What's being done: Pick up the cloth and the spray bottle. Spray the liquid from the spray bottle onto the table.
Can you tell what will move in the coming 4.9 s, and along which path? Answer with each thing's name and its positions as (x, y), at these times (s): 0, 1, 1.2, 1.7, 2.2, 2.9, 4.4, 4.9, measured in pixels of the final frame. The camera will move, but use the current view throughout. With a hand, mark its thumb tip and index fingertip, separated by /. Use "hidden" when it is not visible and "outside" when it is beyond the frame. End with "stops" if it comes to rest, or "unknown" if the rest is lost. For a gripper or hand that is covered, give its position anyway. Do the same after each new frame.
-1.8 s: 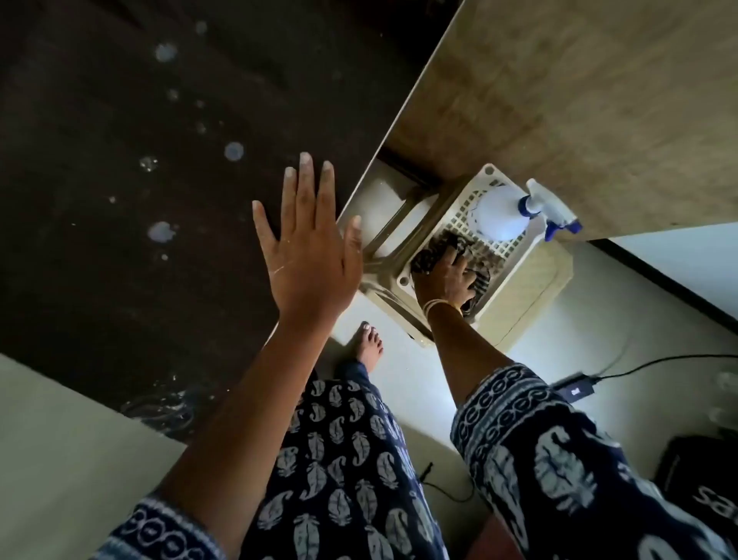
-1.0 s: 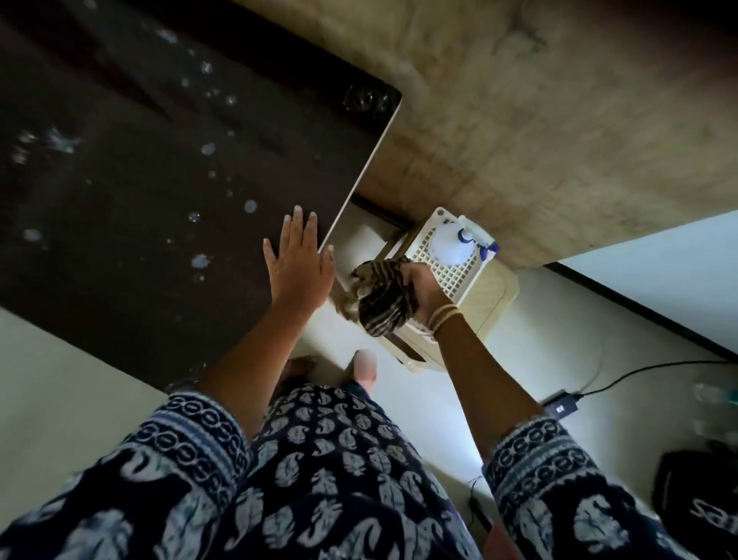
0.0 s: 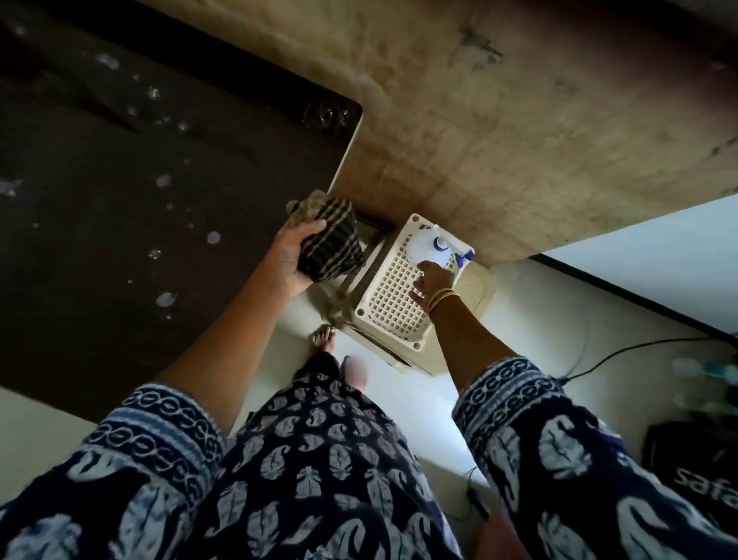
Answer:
dark checked cloth: (329, 237) (308, 230) (283, 228) (258, 247) (240, 253) (168, 254) outside outside
white spray bottle with blue trigger: (432, 248) (394, 290) (392, 294) (372, 309) (361, 315) (305, 315) (33, 274) (7, 242)
left hand: (327, 228)/(331, 218) (303, 226)/(311, 210) (273, 228)/(285, 207) (244, 249)/(265, 223) (228, 256)/(250, 226) (143, 262)/(163, 221) outside outside
right hand: (423, 258)/(422, 263) (363, 228)/(373, 247) (349, 207)/(346, 228) (307, 218)/(300, 255) (293, 224)/(291, 258) (203, 230)/(211, 263) outside outside

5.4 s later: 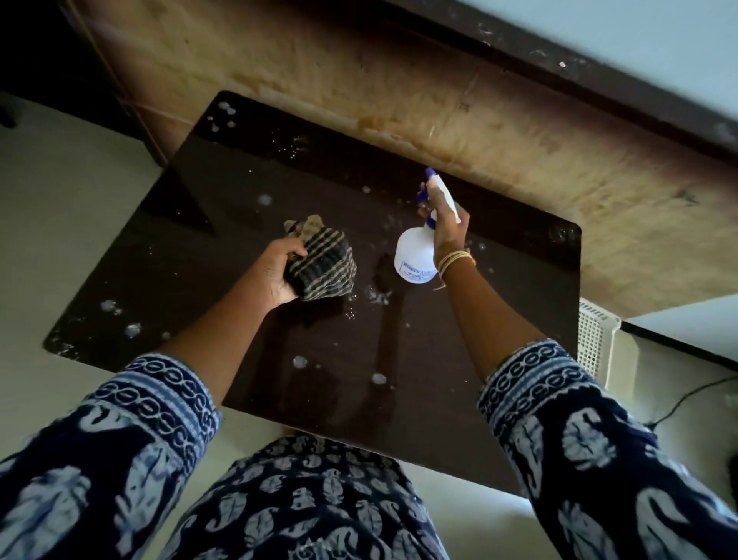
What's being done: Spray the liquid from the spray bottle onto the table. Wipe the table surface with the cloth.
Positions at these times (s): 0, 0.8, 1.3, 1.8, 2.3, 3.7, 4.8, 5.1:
dark checked cloth: (321, 260) (322, 271) (295, 258) (256, 141) (246, 172) (212, 147) (291, 140) (190, 188)
left hand: (306, 257)/(324, 244) (309, 269)/(328, 255) (291, 257)/(296, 253) (195, 182)/(192, 176) (177, 156)/(176, 161) (173, 154)/(178, 172) (158, 180)/(171, 195) (146, 196)/(163, 212)
right hand: (426, 181)/(418, 189) (378, 263)/(385, 276) (282, 255)/(287, 245) (245, 160)/(268, 135) (225, 191)/(225, 171) (188, 158)/(195, 139) (270, 148)/(283, 131) (171, 225)/(171, 200)

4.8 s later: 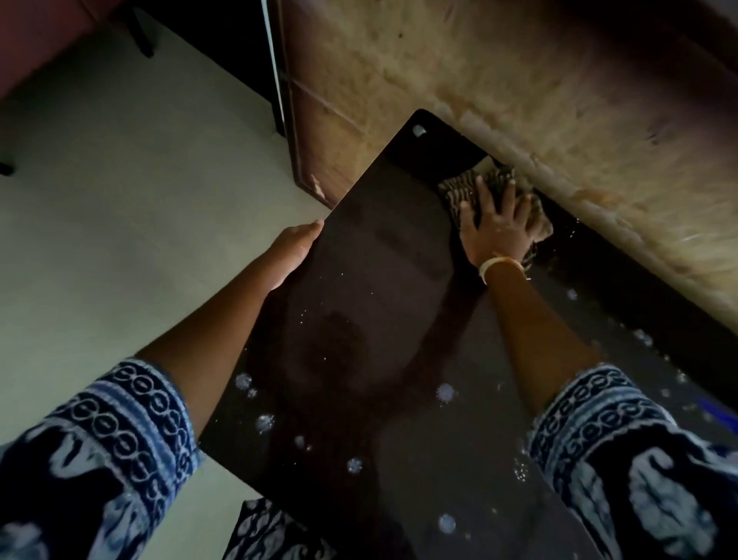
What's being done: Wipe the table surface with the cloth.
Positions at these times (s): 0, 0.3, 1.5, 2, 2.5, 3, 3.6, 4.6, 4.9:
dark checked cloth: (494, 202) (364, 246) (463, 215) (400, 236) (317, 280) (354, 241) (395, 244) (262, 465) (294, 351)
left hand: (323, 219)/(325, 231) (307, 238)/(317, 258) (288, 259)/(272, 291) (290, 261)/(285, 283) (281, 269)/(265, 304) (272, 281)/(243, 313) (230, 327)/(225, 351) (202, 353)/(191, 392) (172, 367)/(198, 369)
right hand: (464, 207)/(483, 184) (330, 290)/(335, 252) (419, 223)/(445, 199) (390, 260)/(399, 223) (316, 307)/(310, 268) (331, 267)/(340, 233) (365, 263)/(382, 231) (278, 513)/(246, 484) (313, 365)/(292, 333)

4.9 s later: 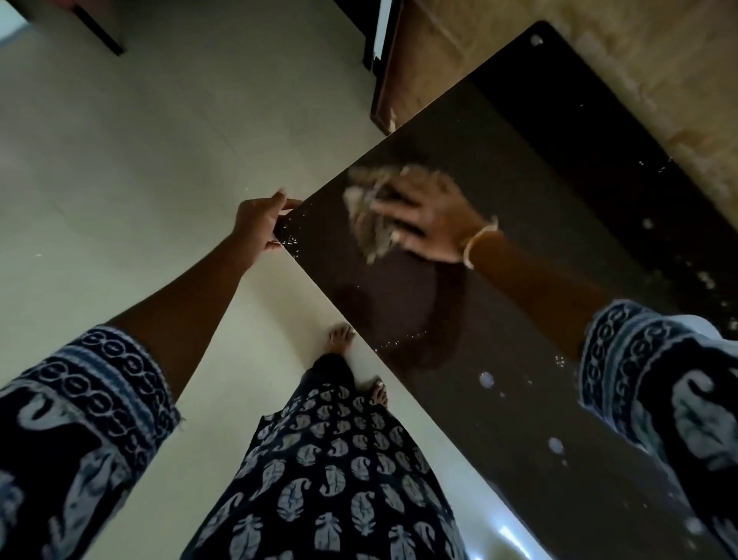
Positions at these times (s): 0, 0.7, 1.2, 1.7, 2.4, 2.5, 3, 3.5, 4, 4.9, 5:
dark checked cloth: (386, 206) (365, 310) (533, 218) (435, 305) (404, 284) (440, 239) (548, 180) (618, 109) (456, 118) (462, 221) (484, 199)
left hand: (286, 191)/(300, 205) (335, 275)/(345, 284) (361, 310)/(361, 309) (355, 326)/(354, 325) (365, 265)/(364, 262) (371, 244)/(378, 236) (409, 177)/(413, 165) (434, 159)/(430, 121) (423, 157)/(417, 119) (437, 186)/(430, 144) (437, 187)/(430, 146)
right hand: (401, 220)/(387, 191) (374, 356)/(354, 324) (515, 240)/(532, 214) (441, 337)/(435, 301) (408, 316)/(405, 279) (446, 274)/(448, 241) (503, 202)/(518, 180) (604, 121)/(623, 107) (454, 151)/(448, 126) (470, 260)/(455, 230) (509, 220)/(503, 190)

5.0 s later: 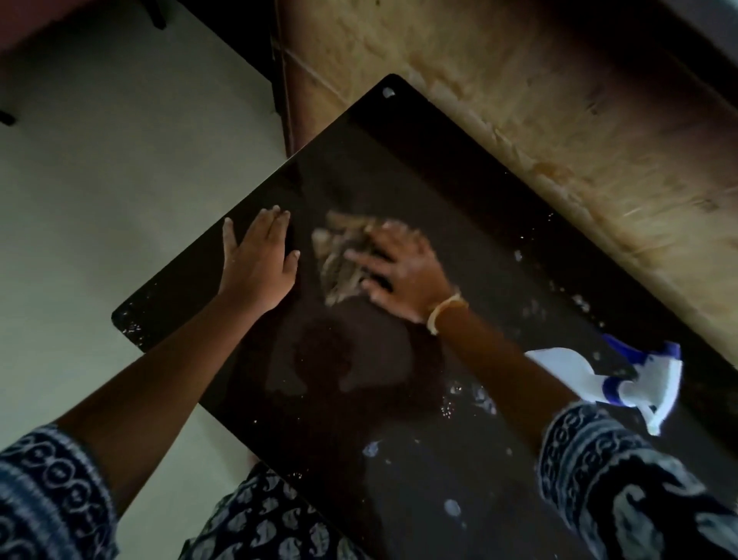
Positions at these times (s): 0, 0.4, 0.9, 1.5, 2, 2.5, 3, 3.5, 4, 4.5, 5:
dark checked cloth: (352, 252) (484, 166) (281, 207) (247, 391) (342, 371) (305, 407) (446, 338) (326, 402) (266, 422) (348, 500) outside
left hand: (293, 249)/(280, 208) (282, 272)/(268, 237) (253, 305)/(240, 275) (186, 461)/(190, 432) (242, 446)/(249, 444) (257, 452)/(268, 449) (258, 462)/(267, 451) (248, 475)/(261, 459) (234, 488)/(244, 481) (286, 522)/(297, 503) (378, 516)/(377, 490)
right hand: (379, 270)/(370, 240) (448, 174)/(469, 157) (283, 244)/(272, 217) (255, 442)/(239, 405) (371, 398)/(365, 361) (307, 465)/(298, 425) (424, 371)/(439, 336) (353, 425)/(334, 395) (292, 476)/(266, 444) (379, 545)/(346, 519) outside/(412, 534)

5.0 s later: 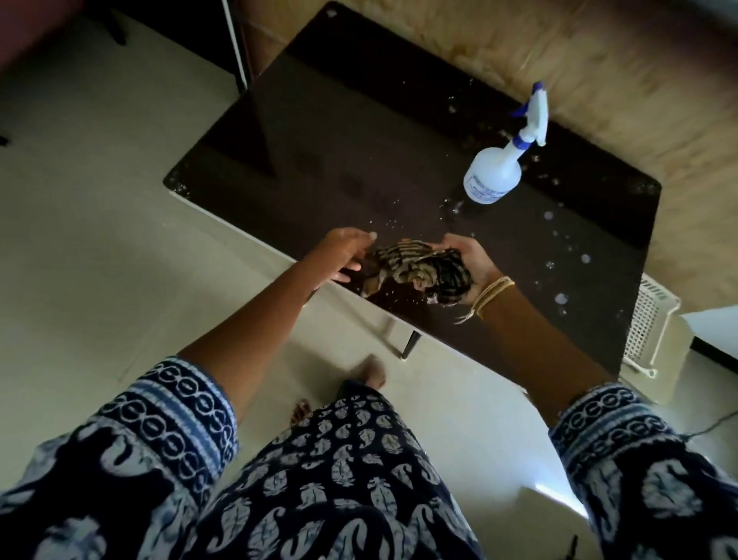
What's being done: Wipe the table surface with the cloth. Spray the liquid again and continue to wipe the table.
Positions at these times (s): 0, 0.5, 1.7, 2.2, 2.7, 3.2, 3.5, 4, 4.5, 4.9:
dark checked cloth: (420, 270) (467, 238) (557, 189) (537, 177) (535, 163) (524, 156) (503, 129) (448, 109) (411, 110) (472, 86)
white spray bottle with blue trigger: (499, 166) (499, 166) (501, 167) (447, 179) (432, 180) (426, 177) (405, 129) (361, 77) stops
left hand: (380, 235)/(379, 240) (457, 213)/(457, 198) (526, 142)/(529, 119) (506, 168)/(495, 170) (496, 162)/(479, 168) (489, 152)/(481, 148) (431, 92)/(443, 84) (382, 36)/(381, 28) (366, 98)/(343, 81) (391, 148)/(386, 137)
right hand: (436, 242)/(406, 247) (494, 202)/(458, 222) (584, 187)/(563, 171) (567, 171)/(533, 158) (554, 157)/(524, 147) (546, 140)/(509, 137) (526, 104)/(491, 106) (460, 91)/(444, 84) (393, 124)/(407, 108) (465, 104)/(466, 89)

